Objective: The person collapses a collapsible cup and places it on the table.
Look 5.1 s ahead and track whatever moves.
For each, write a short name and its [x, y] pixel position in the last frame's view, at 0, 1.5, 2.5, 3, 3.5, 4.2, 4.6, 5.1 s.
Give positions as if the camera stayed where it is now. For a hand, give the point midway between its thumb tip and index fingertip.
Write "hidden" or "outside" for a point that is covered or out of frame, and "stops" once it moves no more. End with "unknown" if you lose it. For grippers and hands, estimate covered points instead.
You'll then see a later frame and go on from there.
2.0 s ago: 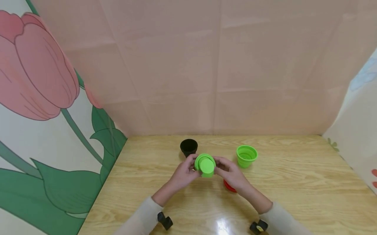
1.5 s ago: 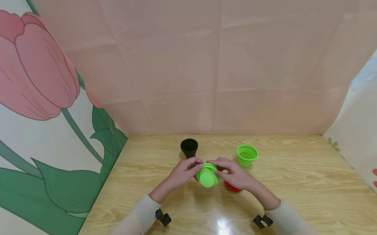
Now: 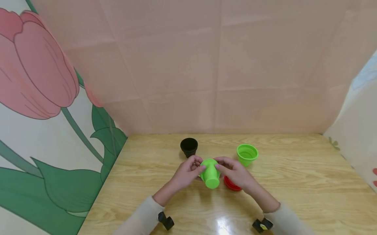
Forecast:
left hand: [212, 165] [214, 164] [215, 170] [215, 172] [215, 167] [212, 164] stops
right hand: [220, 164] [221, 164] [219, 170] [219, 173] [220, 169] [222, 164] stops

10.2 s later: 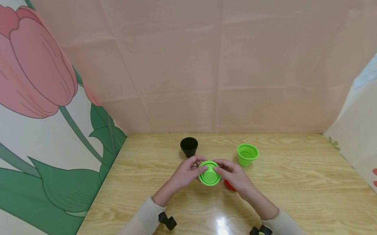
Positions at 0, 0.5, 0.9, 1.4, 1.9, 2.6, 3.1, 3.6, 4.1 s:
left hand: [215, 165] [215, 167] [214, 168] [213, 166] [212, 164] [209, 166] [210, 168] [212, 179] [206, 167]

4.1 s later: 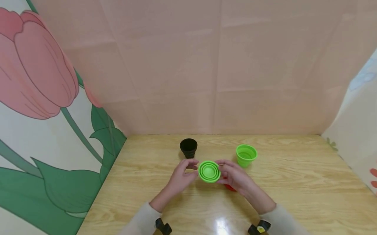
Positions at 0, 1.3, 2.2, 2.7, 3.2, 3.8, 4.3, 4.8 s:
green collapsible cup: [209, 172] [200, 177] [200, 178] stops
left hand: [206, 167] [201, 175] [201, 176] [194, 168] [192, 157] [193, 150] [193, 147] [197, 147]
right hand: [222, 167] [213, 172] [213, 172] [213, 164] [206, 150] [199, 150] [202, 147] [204, 147]

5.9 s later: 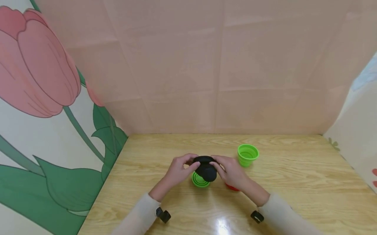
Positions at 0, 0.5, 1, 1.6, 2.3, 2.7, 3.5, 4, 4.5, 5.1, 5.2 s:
black collapsible cup: [205, 168] [209, 173] [207, 171] [207, 168] [206, 165] [205, 165] [208, 175] [202, 161] [207, 170] [209, 177] [209, 177]
left hand: [207, 162] [210, 168] [210, 165] [209, 166] [208, 164] [207, 163] [208, 167] [201, 160] [207, 167] [211, 168] [212, 169]

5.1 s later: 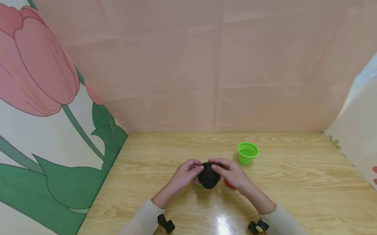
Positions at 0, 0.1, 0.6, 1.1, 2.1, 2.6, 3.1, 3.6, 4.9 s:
black collapsible cup: [209, 175] [209, 175] [207, 177] [209, 174] [208, 177] [209, 177] [210, 174] [207, 169] [205, 166]

